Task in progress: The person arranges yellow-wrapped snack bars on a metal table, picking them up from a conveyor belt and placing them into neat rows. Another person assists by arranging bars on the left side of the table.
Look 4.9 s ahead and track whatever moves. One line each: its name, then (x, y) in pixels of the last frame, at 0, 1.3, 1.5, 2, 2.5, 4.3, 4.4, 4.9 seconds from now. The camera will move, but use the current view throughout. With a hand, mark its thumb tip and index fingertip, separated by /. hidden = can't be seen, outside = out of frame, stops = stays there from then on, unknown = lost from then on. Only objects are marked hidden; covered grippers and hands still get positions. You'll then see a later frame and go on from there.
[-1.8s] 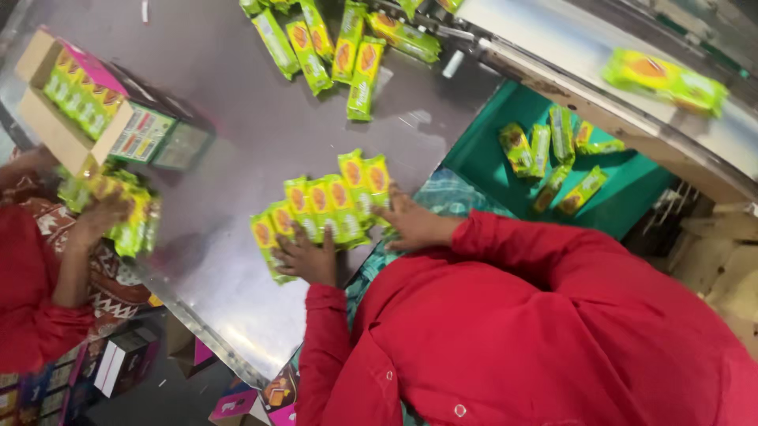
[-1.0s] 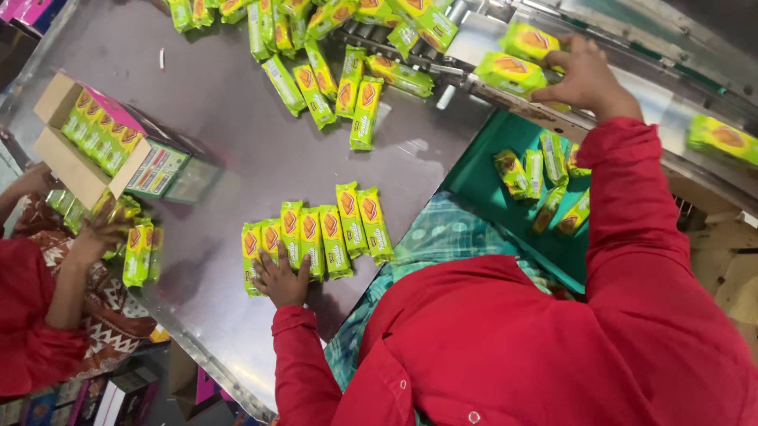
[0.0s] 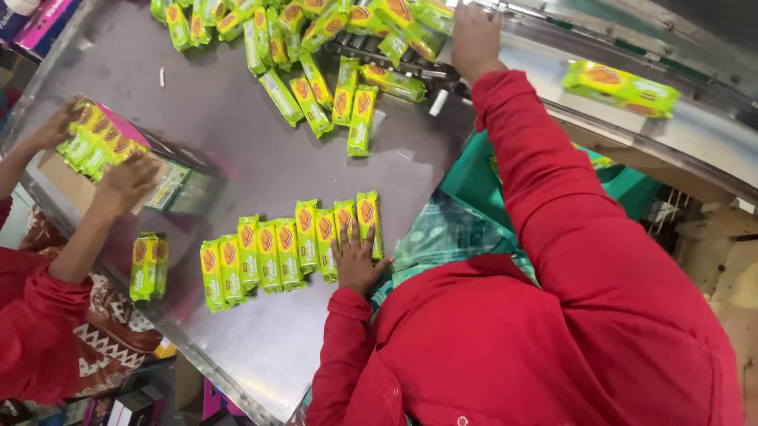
row of yellow-green snack bars: (288, 251) (280, 250) (278, 251) (280, 251) (279, 263) (267, 274) (266, 277) (278, 274)
bunch of yellow-green snack bars: (358, 225) (326, 241) (325, 246) (325, 246) (314, 250) hidden hidden hidden
bunch of yellow-green snack bars: (436, 18) (364, 216) (364, 215) (364, 224) (342, 232) hidden hidden hidden
bunch of yellow-green snack bars: hidden hidden (541, 67) (582, 86) (375, 209) (316, 250) (303, 257) (303, 257)
bunch of yellow-green snack bars: hidden hidden hidden hidden hidden hidden (475, 52) (450, 130)
left hand: (381, 259)/(359, 225) (379, 272)/(352, 237) (389, 272)/(369, 236) (392, 265)/(376, 235) (380, 263)/(355, 239) (360, 267)/(335, 255) (352, 269)/(321, 259) (358, 278)/(322, 266)
right hand: (450, 33)/outside (450, 121)/(440, 85) (525, 86)/(556, 36) (581, 131)/(591, 89) (385, 253)/(367, 223) unknown

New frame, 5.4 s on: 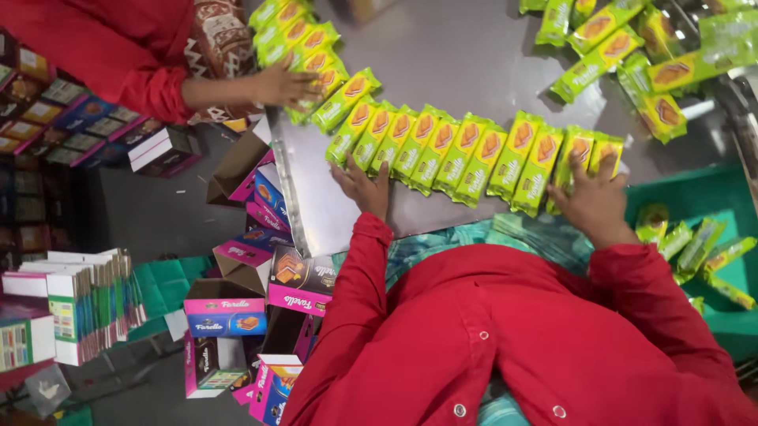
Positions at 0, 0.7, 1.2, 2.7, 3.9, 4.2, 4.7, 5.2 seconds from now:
row of yellow-green snack bars: (420, 147) (471, 117) (577, 157) (611, 158) (611, 158) (611, 158) (469, 148) (415, 130)
bunch of yellow-green snack bars: (589, 163) (516, 173) (534, 183) (490, 138) (490, 138) (490, 138) hidden hidden
bunch of yellow-green snack bars: hidden hidden outside (538, 170) (538, 170) (538, 170) (441, 146) (385, 128)
bunch of yellow-green snack bars: hidden hidden hidden outside (483, 172) (483, 172) (459, 154) (423, 146)
bunch of yellow-green snack bars: hidden hidden hidden hidden outside outside (517, 171) (477, 167)
left hand: (383, 156)/(342, 142) (400, 137)/(384, 107) (465, 213)/(466, 179) (455, 204)/(455, 180) (458, 220)/(464, 190) (462, 227)/(465, 193) (463, 213)/(449, 173) (462, 210)/(463, 181)
right hand: (548, 191)/(574, 154) (460, 209)/(465, 174) outside outside outside outside (471, 233)/(484, 182) unknown

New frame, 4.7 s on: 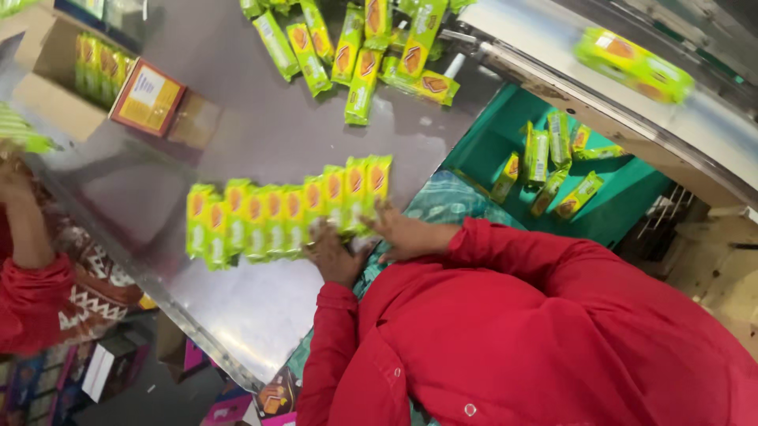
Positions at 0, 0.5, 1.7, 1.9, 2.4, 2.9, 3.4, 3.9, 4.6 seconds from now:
row of yellow-green snack bars: (291, 220) (257, 226) (320, 214) (320, 214) (314, 220) (280, 225) (277, 226) (286, 223) (285, 221)
bunch of yellow-green snack bars: (290, 220) (256, 225) hidden hidden hidden hidden hidden hidden hidden
bunch of yellow-green snack bars: (329, 204) (299, 216) hidden hidden hidden hidden hidden hidden hidden
bunch of yellow-green snack bars: (370, 192) (343, 207) (307, 221) (307, 221) (307, 221) hidden hidden hidden hidden
bunch of yellow-green snack bars: hidden hidden outside (534, 28) (383, 171) (344, 202) (342, 202) (318, 207) (295, 211)
bunch of yellow-green snack bars: hidden hidden hidden hidden hidden outside (550, 37) (368, 205) (368, 205)
left hand: (370, 243)/(335, 221) (368, 241)/(351, 219) (380, 251)/(361, 221) (380, 250)/(361, 223) (372, 246)/(350, 225) (376, 251)/(360, 224) (373, 246)/(356, 225) (376, 251)/(359, 225) (383, 249)/(364, 222)

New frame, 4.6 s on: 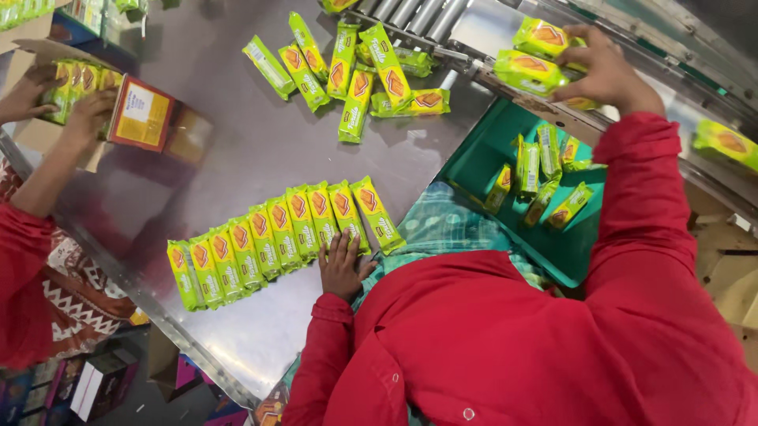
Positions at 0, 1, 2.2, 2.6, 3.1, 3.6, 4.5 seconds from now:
row of yellow-green snack bars: (282, 234) (262, 233) (267, 227) (290, 228) (290, 228) (262, 240) (257, 239)
bunch of yellow-green snack bars: (362, 217) (316, 219) hidden hidden hidden hidden hidden
bunch of yellow-green snack bars: (535, 59) (358, 206) (314, 221) (296, 225) (296, 225) hidden hidden
bunch of yellow-green snack bars: hidden hidden (354, 209) (347, 209) (326, 211) (291, 231) hidden
bunch of yellow-green snack bars: hidden hidden hidden (527, 31) (526, 65) (344, 213) (320, 234)
left hand: (379, 260)/(360, 234) (391, 250)/(372, 226) (387, 249)/(366, 219) (379, 243)/(364, 222) (364, 238)/(347, 224) (378, 250)/(365, 227) (370, 243)/(356, 230)

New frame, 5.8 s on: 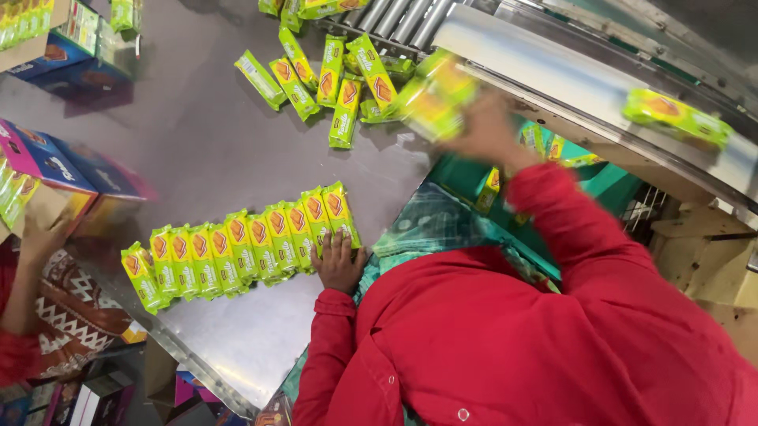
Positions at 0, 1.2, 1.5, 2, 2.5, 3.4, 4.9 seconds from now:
row of yellow-green snack bars: (243, 248) (236, 247) (243, 249) (231, 247) (225, 249) (224, 255) (217, 257)
bunch of yellow-green snack bars: (328, 219) (288, 239) (277, 244) (256, 246) (256, 246) hidden hidden
bunch of yellow-green snack bars: (436, 95) (327, 216) (315, 228) (295, 234) (295, 234) hidden hidden
bunch of yellow-green snack bars: hidden (467, 71) (350, 207) (339, 213) (330, 215) hidden hidden
bunch of yellow-green snack bars: hidden hidden hidden (489, 45) (424, 122) (389, 179) (387, 171)
left hand: (362, 247)/(347, 236) (365, 246)/(346, 240) (368, 251)/(347, 231) (362, 246)/(349, 238) (355, 245)/(342, 238) (383, 255)/(376, 230) (388, 248)/(355, 219)
right hand: (442, 150)/(463, 120) (469, 126)/(484, 87) (369, 251)/(352, 214) (498, 73)/(516, 41) (444, 159)/(451, 135) (401, 207)/(390, 174) (387, 217)/(377, 184)

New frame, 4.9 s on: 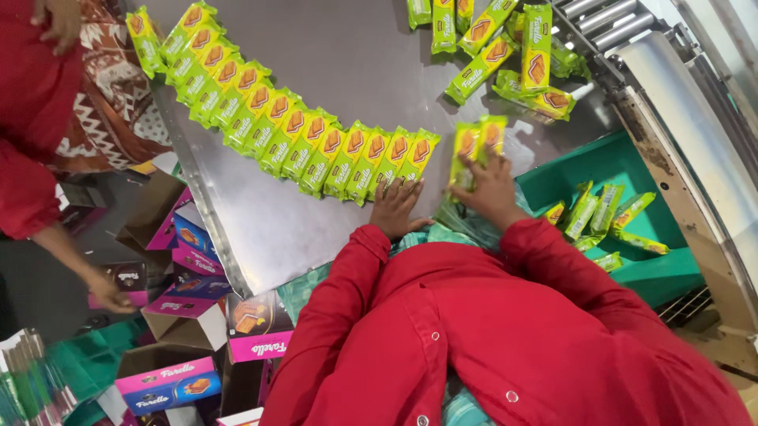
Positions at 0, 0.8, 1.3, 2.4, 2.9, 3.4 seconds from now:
row of yellow-green snack bars: (284, 140) (290, 151) (290, 158) (266, 176) (252, 185) (257, 191)
bunch of yellow-green snack bars: (477, 151) (431, 159) (425, 162) (384, 165) (368, 170) (368, 170)
yellow-green snack bar: (537, 47) (536, 34) (455, 132) (438, 157) (422, 160) (423, 161)
yellow-green snack bar: (535, 95) (540, 93) (494, 170) (416, 161) (400, 160) (401, 163)
yellow-green snack bar: (480, 69) (480, 69) (480, 69) (480, 69) (477, 66) (446, 153)
yellow-green snack bar: (488, 24) (488, 24) (488, 24) (488, 24) (490, 13) (471, 166)
left hand: (434, 221)/(421, 178) (431, 224)/(432, 191) (429, 219)/(431, 189) (431, 222)/(430, 186) (427, 220)/(426, 187) (427, 220)/(424, 190)
right hand: (449, 193)/(459, 158) (484, 109)/(506, 54) (463, 175)/(456, 160) (439, 213)/(438, 170) (432, 69)/(452, 29) (443, 204)/(443, 175)

